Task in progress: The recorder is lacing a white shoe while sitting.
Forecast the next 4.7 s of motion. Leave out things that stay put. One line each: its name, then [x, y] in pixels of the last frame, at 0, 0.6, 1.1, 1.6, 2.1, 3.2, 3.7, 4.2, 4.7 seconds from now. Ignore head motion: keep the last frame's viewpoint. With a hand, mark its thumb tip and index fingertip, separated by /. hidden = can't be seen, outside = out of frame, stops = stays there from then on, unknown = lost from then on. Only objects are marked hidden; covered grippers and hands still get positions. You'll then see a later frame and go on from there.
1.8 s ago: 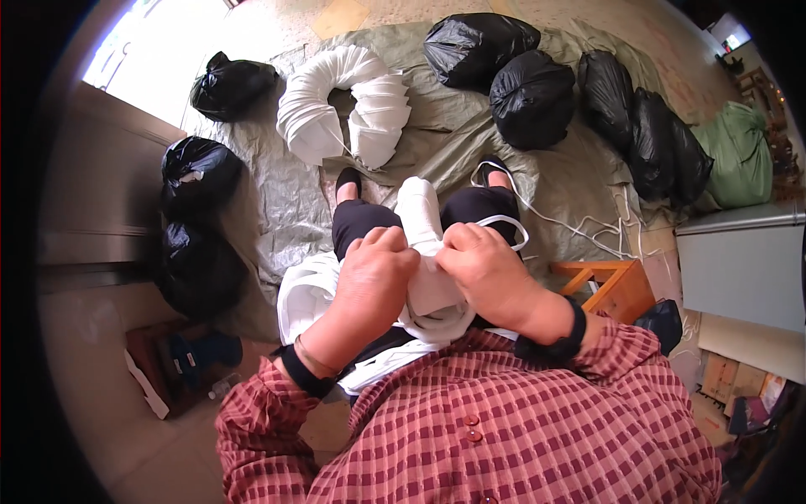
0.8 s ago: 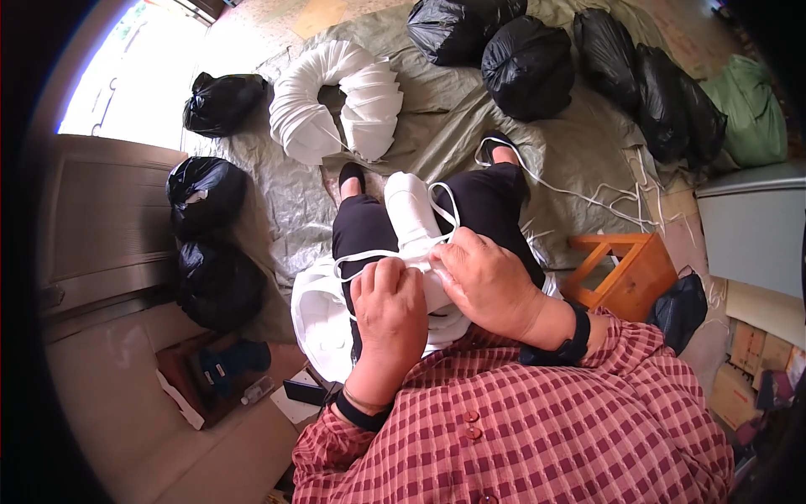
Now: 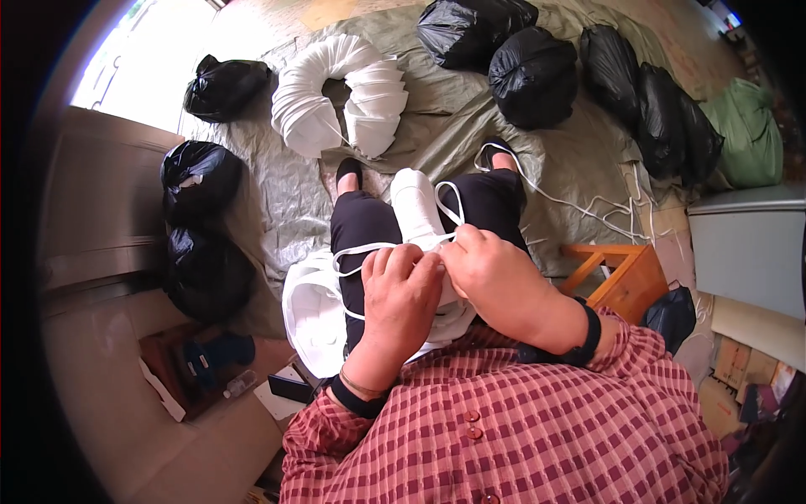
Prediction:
white shoe: [423, 239] [428, 254] [428, 256] [422, 255] [425, 256] stops
white shoelace: [431, 242] [413, 235] [416, 247] [427, 257] [422, 261] [449, 254] [462, 244] [437, 256] [433, 255]
right hand: [458, 270]/[455, 260] [449, 253]/[447, 246] [444, 260]/[442, 255] [440, 264]/[430, 243] [437, 257]/[442, 243] [527, 191]/[492, 185] [567, 134]/[547, 142] [459, 256]/[465, 252] [445, 244]/[450, 238]

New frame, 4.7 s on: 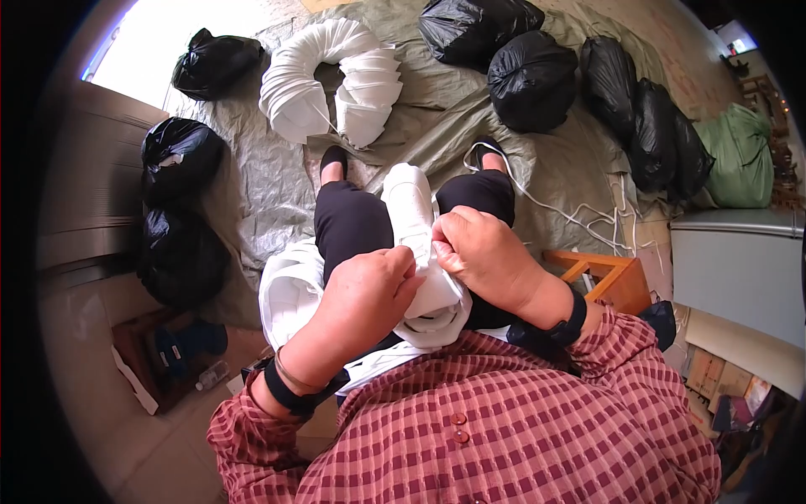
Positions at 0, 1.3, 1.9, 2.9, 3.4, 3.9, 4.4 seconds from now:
left hand: [417, 279]/[400, 276] [393, 249]/[386, 272] [379, 315]/[371, 313] [189, 307]/[189, 290] [198, 292]/[200, 287] [196, 281]/[201, 262] [381, 288]/[380, 281]
right hand: [438, 245]/[443, 239] [436, 203]/[423, 217] [469, 192]/[449, 209] [607, 306]/[598, 306] [741, 148]/[729, 148] [641, 107]/[629, 102] [471, 263]/[463, 251]

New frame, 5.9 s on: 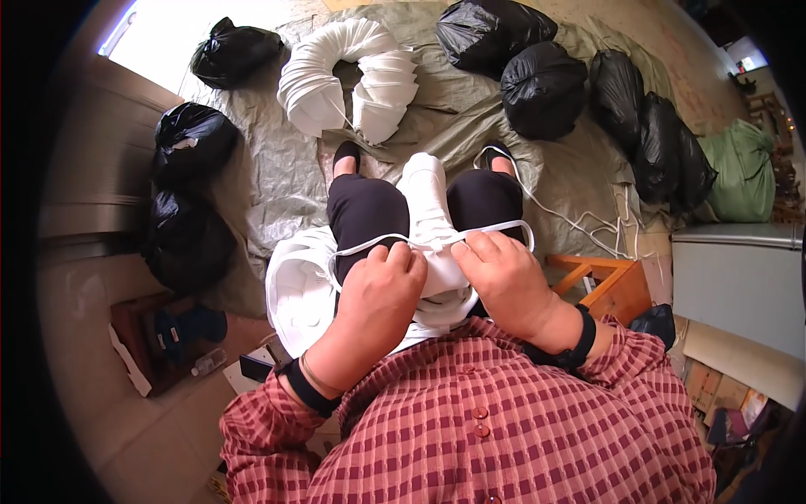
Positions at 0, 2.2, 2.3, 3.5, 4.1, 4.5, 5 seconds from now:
white shoelace: [435, 242] [429, 290] [429, 290] [454, 277] [455, 277] [447, 280] [467, 244]
left hand: [406, 285]/[419, 260] [418, 253]/[409, 263] [413, 250]/[405, 257] [448, 311]/[462, 282] [435, 317]/[443, 299] [484, 364]/[474, 348] [385, 218]/[369, 165]
right hand: [469, 266]/[456, 248] [463, 345]/[455, 337] [464, 352]/[455, 344] [457, 234]/[463, 226] [464, 252]/[460, 258] [446, 251]/[460, 233] [514, 193]/[486, 212]

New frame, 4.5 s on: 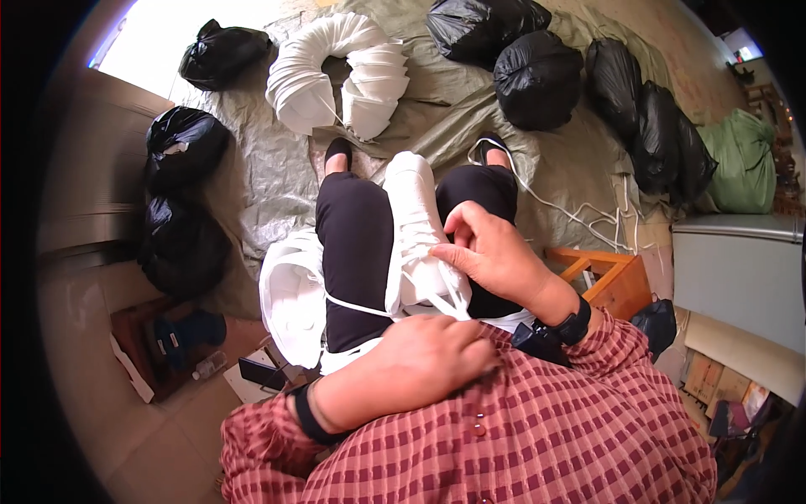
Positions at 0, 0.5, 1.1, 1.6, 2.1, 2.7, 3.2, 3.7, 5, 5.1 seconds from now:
white shoelace: [438, 283] [457, 248] [428, 263] [421, 264] [433, 262] [438, 261] [432, 260] [425, 258] [387, 334] [380, 350]
left hand: [478, 369]/[467, 353] [368, 227]/[346, 174] [256, 262]/[272, 272] [251, 255]/[265, 246] [385, 291]/[384, 290] [401, 279]/[388, 288] [407, 289]/[389, 277] [394, 299]/[406, 279] outside/[228, 499] unknown
right hand: [437, 253]/[452, 233] [506, 194]/[476, 214] [563, 230]/[557, 245] [608, 161]/[591, 153] [496, 260]/[479, 229] [476, 265]/[468, 254] [458, 287]/[467, 256] [454, 282]/[453, 274] [441, 293]/[422, 214] [438, 291]/[417, 221]

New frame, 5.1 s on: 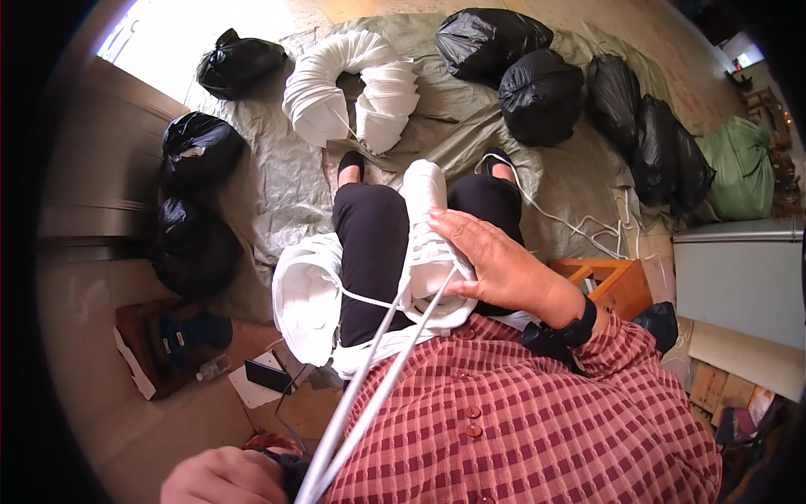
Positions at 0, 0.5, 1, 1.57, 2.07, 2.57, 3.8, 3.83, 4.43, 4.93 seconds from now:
white shoelace: [402, 319] [430, 291] [435, 295] [443, 299] [447, 297] [449, 296] [485, 242] [484, 241] [442, 264] [440, 270]
left hand: outside [418, 269]/[412, 261] [416, 263]/[409, 275] [452, 336]/[461, 317] [454, 341]/[464, 320] [451, 341]/[451, 329] [488, 305]/[484, 281] [490, 317]/[489, 293] [282, 230]/[304, 225] [393, 294]/[394, 288]
right hand: [449, 289]/[431, 222] [461, 348]/[449, 340] [470, 357]/[463, 351] [455, 286]/[449, 267] [446, 266]/[452, 263] [452, 268]/[462, 274] [550, 172]/[509, 200] [546, 177]/[505, 204] [592, 156]/[574, 149] [496, 277]/[487, 267]

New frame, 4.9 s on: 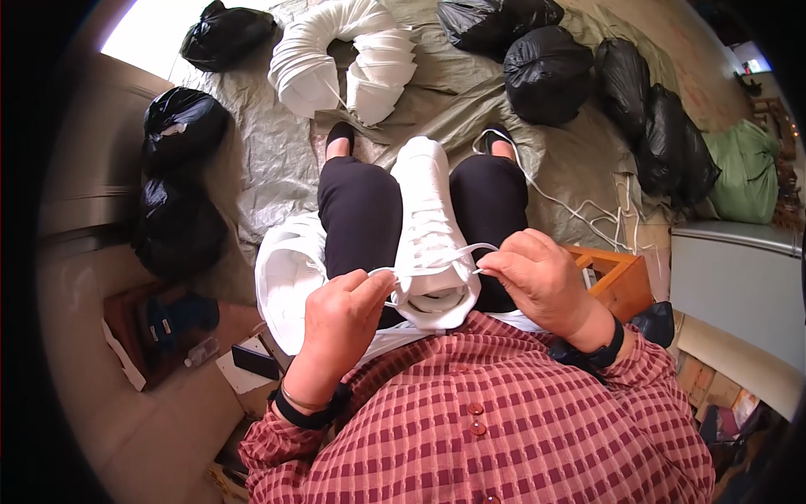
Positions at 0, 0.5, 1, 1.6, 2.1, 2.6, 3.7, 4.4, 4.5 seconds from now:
white shoelace: [436, 262] [434, 261] [434, 260] [434, 260] [429, 256] [455, 284] [436, 339] [466, 346] [480, 354]
left hand: [383, 287]/[385, 281] [395, 275]/[376, 280] [409, 291]/[399, 293] [406, 282]/[397, 281] [408, 295]/[414, 283] [444, 256]/[436, 265] outside outside outside/[437, 503]
right hand: [497, 272]/[488, 262] [481, 285]/[472, 272] [463, 288]/[474, 271] [470, 281]/[475, 270] [458, 288]/[451, 275] [460, 258]/[446, 251] [457, 283]/[472, 230] [452, 329]/[433, 279] [445, 331]/[438, 275]

